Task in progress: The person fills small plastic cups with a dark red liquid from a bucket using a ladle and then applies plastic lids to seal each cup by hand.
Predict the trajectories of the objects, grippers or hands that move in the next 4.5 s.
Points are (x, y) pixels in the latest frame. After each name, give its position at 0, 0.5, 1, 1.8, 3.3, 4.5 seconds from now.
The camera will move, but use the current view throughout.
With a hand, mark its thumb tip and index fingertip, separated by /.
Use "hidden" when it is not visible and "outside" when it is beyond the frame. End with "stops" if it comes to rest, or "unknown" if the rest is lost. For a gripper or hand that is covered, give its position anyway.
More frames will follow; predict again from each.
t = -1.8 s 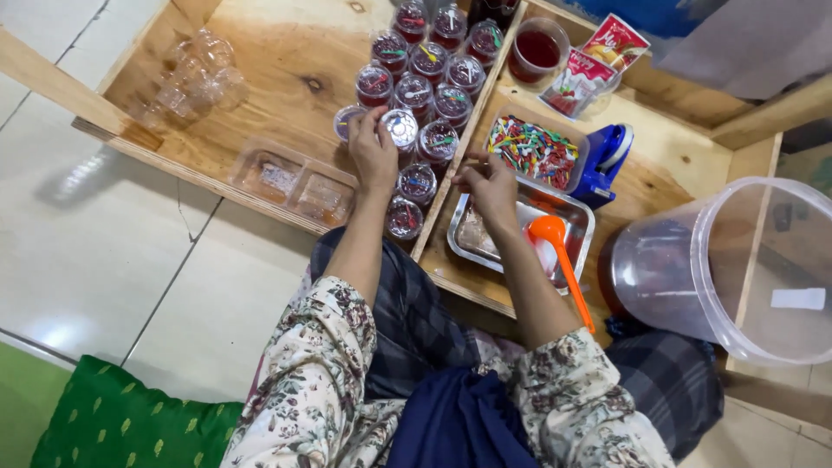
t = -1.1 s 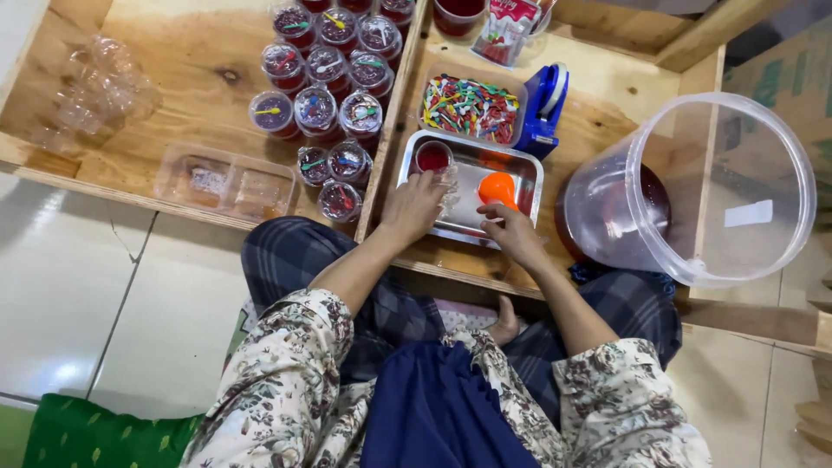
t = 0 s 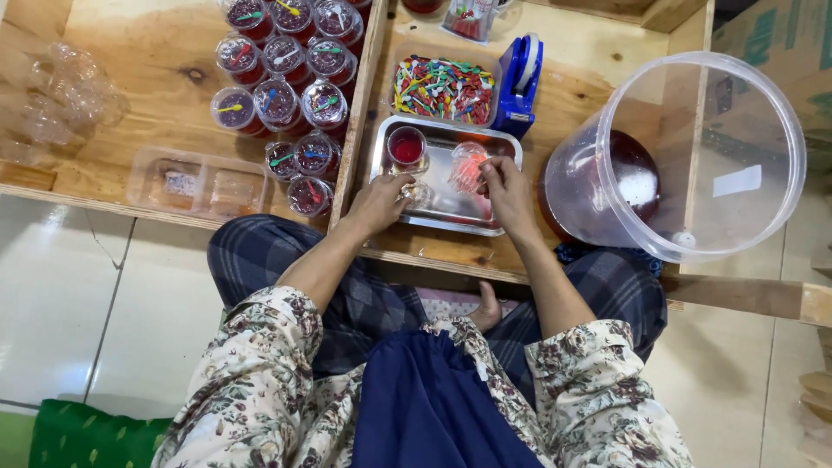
orange plastic ladle: (480, 179) (480, 179) (490, 195) (634, 144) (607, 192) (619, 148)
clear plastic cup with hinged lid: (469, 173) (450, 180) (449, 183) (470, 183) (491, 195) (481, 200)
left hand: (408, 200)/(412, 182) (457, 201)/(450, 161) (462, 206)/(451, 165) (487, 203)/(465, 165) (507, 215)/(487, 177) (503, 220)/(482, 181)
right hand: (488, 167)/(481, 168) (467, 197)/(463, 192) (502, 232)/(515, 215) (655, 223)/(676, 196) (624, 196)/(624, 198) (651, 153)/(644, 163)

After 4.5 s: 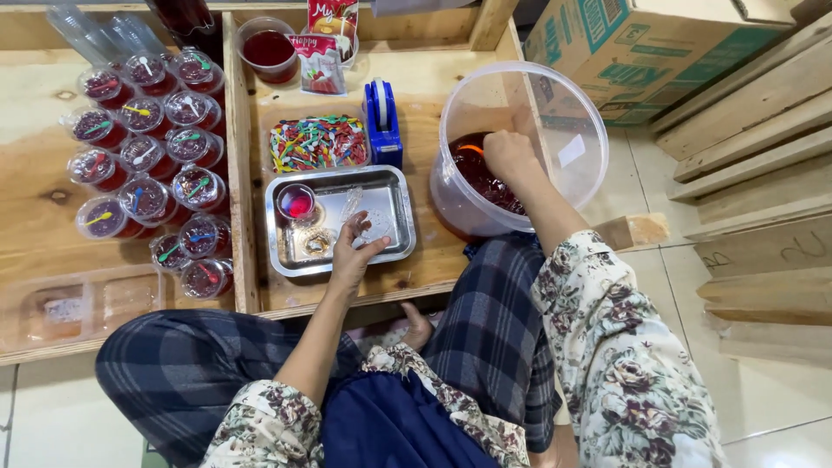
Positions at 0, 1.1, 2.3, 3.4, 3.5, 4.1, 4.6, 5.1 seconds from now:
orange plastic ladle: (473, 149) (477, 168) (494, 199) (478, 186) (480, 192) (486, 150) (504, 157) (508, 141)
clear plastic cup with hinged lid: (368, 230) (373, 231) (377, 233) (382, 237) (380, 237) (381, 241) (385, 230) (409, 190)
left hand: (392, 242)/(365, 213) (393, 246)/(367, 217) (398, 249)/(372, 222) (401, 253)/(375, 223) (400, 253)/(375, 224) (400, 257)/(375, 231) (406, 248)/(378, 218) (428, 211)/(398, 178)
right hand: (496, 147)/(495, 156) (501, 175)/(500, 175) (498, 195)/(497, 193) (494, 180)/(487, 183) (488, 185)/(481, 185) (514, 134)/(514, 136) (538, 154)/(538, 148) (569, 155)/(563, 143)

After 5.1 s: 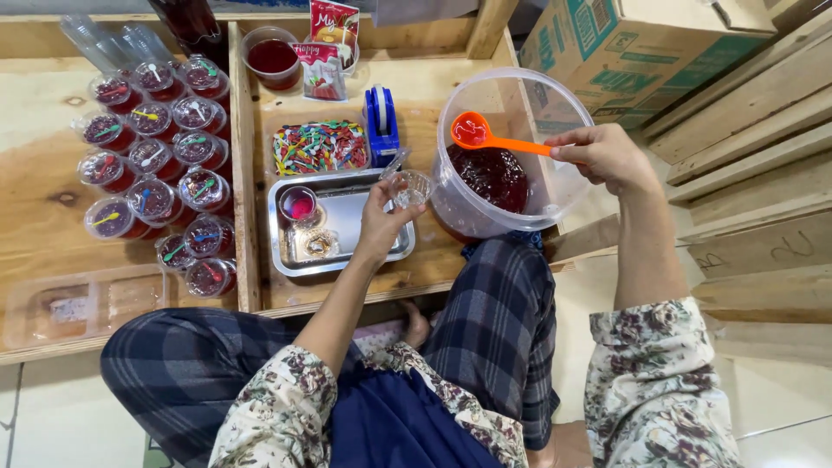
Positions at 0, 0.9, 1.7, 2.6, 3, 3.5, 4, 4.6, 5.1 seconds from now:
orange plastic ladle: (501, 142) (437, 184) (485, 170) (482, 166) (462, 168) (347, 195) (309, 207) (351, 211) (353, 185)
clear plastic cup with hinged lid: (407, 190) (407, 174) (407, 182) (406, 189) (414, 178) (378, 182) (351, 191) (344, 206) (355, 212)
left hand: (425, 209)/(397, 179) (434, 196)/(402, 164) (429, 201)/(397, 171) (417, 210)/(395, 178) (425, 201)/(402, 164) (401, 202)/(368, 168) (371, 212)/(339, 183) (359, 224)/(331, 198) (366, 230)/(343, 202)
right hand: (558, 154)/(553, 143) (513, 198)/(507, 179) (538, 180)/(531, 173) (561, 169)/(550, 165) (569, 163)/(554, 156) (478, 197)/(468, 182) (453, 235)/(440, 218) (414, 241)/(402, 230) (392, 214)/(389, 197)

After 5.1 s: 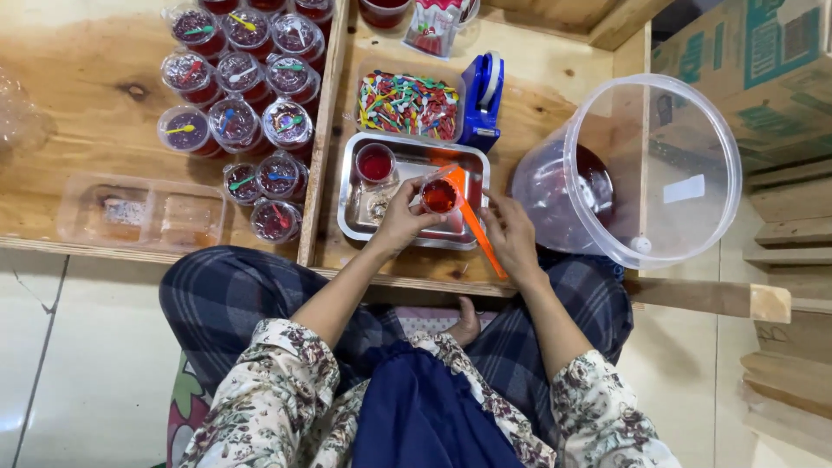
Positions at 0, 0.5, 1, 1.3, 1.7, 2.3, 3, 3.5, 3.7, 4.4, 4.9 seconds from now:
clear plastic cup with hinged lid: (438, 196) (439, 200) (440, 206) (443, 208) (446, 211) (449, 215) (453, 212) (447, 209) (447, 210) (451, 202) (450, 203)
left hand: (445, 220)/(427, 181) (444, 227)/(428, 181) (434, 225)/(430, 181) (437, 210)/(433, 188) (448, 217)/(438, 193) (450, 217)/(441, 192) (451, 210)/(445, 192) (437, 191)/(438, 182) (437, 195)/(437, 186) (446, 202)/(437, 180) (449, 203)/(440, 183)
right hand: (480, 211)/(482, 191) (466, 183)/(451, 184) (452, 204)/(450, 192) (456, 206)/(456, 186) (455, 209)/(456, 195) (456, 212)/(463, 203) (459, 210)/(465, 201) (450, 215)/(460, 197) (449, 212)/(460, 196) (456, 204)/(466, 191) (456, 198)/(464, 191)

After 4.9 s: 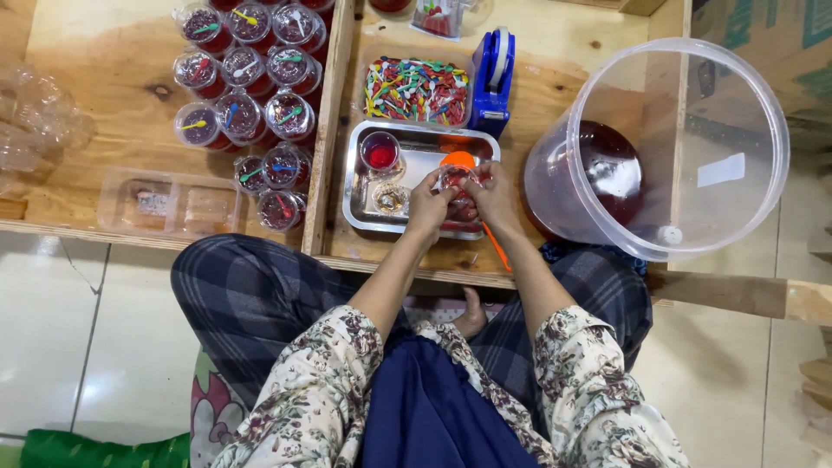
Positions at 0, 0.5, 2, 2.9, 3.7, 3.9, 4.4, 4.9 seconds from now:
clear plastic cup with hinged lid: (458, 186) (426, 168) (409, 165) (236, 176) (189, 166) (182, 162) (186, 144) (187, 141)
left hand: (457, 186)/(448, 166) (428, 172)/(416, 154) (410, 170)/(399, 152) (265, 171)/(251, 147) (206, 161)/(200, 158) (203, 159)/(194, 153) (204, 146)/(192, 141) (207, 143)/(195, 135)
right hand: (463, 181)/(472, 174) (446, 136)/(440, 116) (429, 131)/(415, 104) (274, 173)/(240, 161) (244, 188)/(213, 165) (228, 191)/(202, 164) (219, 185)/(199, 153) (219, 179)/(202, 145)

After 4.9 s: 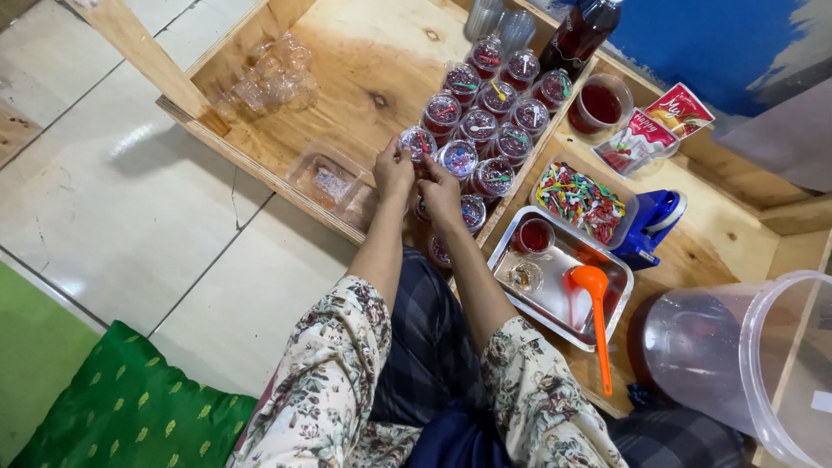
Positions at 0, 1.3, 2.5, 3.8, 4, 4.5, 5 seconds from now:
clear plastic cup with hinged lid: (416, 146) (419, 139) (443, 140) stops
clear plastic cup with hinged lid: (525, 277) (525, 277) (529, 270) (575, 299) (574, 299) (561, 291) (567, 297)
left hand: (408, 149)/(399, 137) (410, 145)/(397, 129) (515, 262)/(519, 254) (565, 291)/(566, 289) (564, 288)/(564, 287) (539, 289)/(534, 283) (547, 299)/(549, 282)
right hand: (418, 186)/(421, 153) (430, 184)/(439, 150) (543, 297)/(538, 280) (576, 293)/(578, 290) (576, 291)/(578, 288) (571, 299)/(564, 285) (580, 302)/(572, 285)

